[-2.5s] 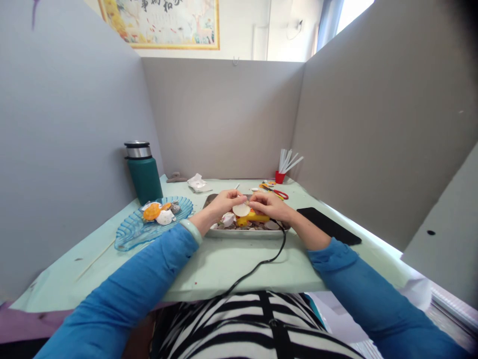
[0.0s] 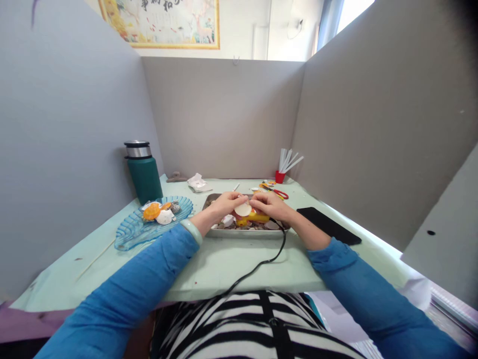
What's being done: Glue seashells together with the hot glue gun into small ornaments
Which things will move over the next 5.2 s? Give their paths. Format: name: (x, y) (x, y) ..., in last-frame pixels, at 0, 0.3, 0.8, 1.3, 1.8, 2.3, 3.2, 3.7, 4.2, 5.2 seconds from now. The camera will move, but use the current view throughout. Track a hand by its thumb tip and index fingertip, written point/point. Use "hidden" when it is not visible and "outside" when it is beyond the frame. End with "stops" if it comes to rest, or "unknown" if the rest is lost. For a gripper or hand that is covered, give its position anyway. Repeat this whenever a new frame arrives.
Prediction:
yellow hot glue gun: (256, 216) (256, 216) (256, 216) (256, 216) (256, 216) (248, 215) (262, 178) (262, 186) stops
cream seashell ornament with stick: (243, 208) (243, 208) (243, 209) (243, 209) (241, 204) (237, 198) (236, 201) (237, 201) (235, 198) (235, 196)
left hand: (251, 199)/(247, 204) (250, 198)/(248, 205) (251, 202)/(249, 207) (251, 202)/(249, 206) (248, 197)/(245, 199) (240, 190)/(239, 193) (241, 194)/(239, 196) (242, 196)/(240, 199) (241, 193)/(239, 195) (239, 191)/(237, 195)
right hand: (252, 202)/(258, 211) (252, 202)/(258, 211) (251, 203)/(258, 212) (251, 203)/(258, 212) (251, 202)/(257, 212) (250, 218)/(253, 211) (259, 191)/(259, 189) (258, 200)/(257, 198) (264, 204)/(259, 198) (262, 204)/(257, 200)

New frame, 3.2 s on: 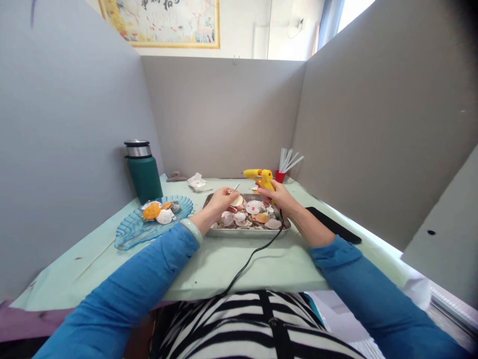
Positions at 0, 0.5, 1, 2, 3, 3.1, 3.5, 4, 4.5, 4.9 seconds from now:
yellow hot glue gun: (263, 177) (263, 185) (264, 186) (262, 188) (261, 188) (261, 188) (262, 188) (261, 188) stops
cream seashell ornament with stick: (237, 200) (237, 200) (236, 197) (235, 196) (235, 196) (235, 196) (235, 195) (237, 198) (238, 198) (231, 191)
right hand: (259, 190)/(259, 188) (258, 199)/(258, 197) (264, 203)/(259, 198) (262, 203)/(257, 199) (261, 203)/(257, 198) (261, 203)/(256, 198) (260, 202)/(256, 198) (260, 202)/(255, 198) (256, 199)/(255, 198) (254, 201)/(255, 201)

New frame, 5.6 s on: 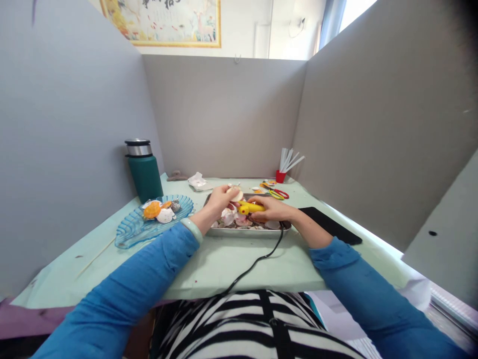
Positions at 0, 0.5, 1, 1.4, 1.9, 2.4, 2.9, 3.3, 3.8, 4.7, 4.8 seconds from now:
cream seashell ornament with stick: (237, 195) (239, 199) (243, 203) stops
left hand: (241, 190)/(239, 194) (245, 195)/(243, 198) (250, 198)/(249, 202) (250, 193)/(250, 200) (246, 191)/(249, 198) (249, 192)/(251, 199) (246, 189)/(250, 197) (246, 190)/(248, 198) (246, 191)/(248, 199) (249, 197)/(249, 200) (250, 197)/(251, 201)
right hand: (255, 217)/(248, 205) (250, 206)/(249, 201) (253, 198)/(257, 207) (253, 197)/(259, 206) (253, 198)/(258, 207) (253, 198)/(258, 207) stops

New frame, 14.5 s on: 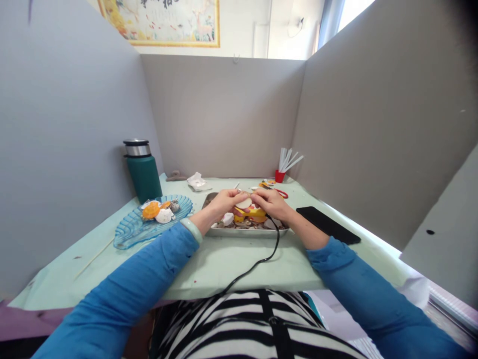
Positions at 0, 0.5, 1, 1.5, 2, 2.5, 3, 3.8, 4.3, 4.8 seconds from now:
right hand: (253, 197)/(258, 207) (253, 197)/(259, 207) (253, 197)/(259, 208) (252, 199)/(258, 209) (252, 199)/(258, 209) (252, 199)/(253, 203) (252, 199)/(254, 204) (256, 240)/(251, 242) (248, 241)/(251, 246) (309, 234)/(297, 233)

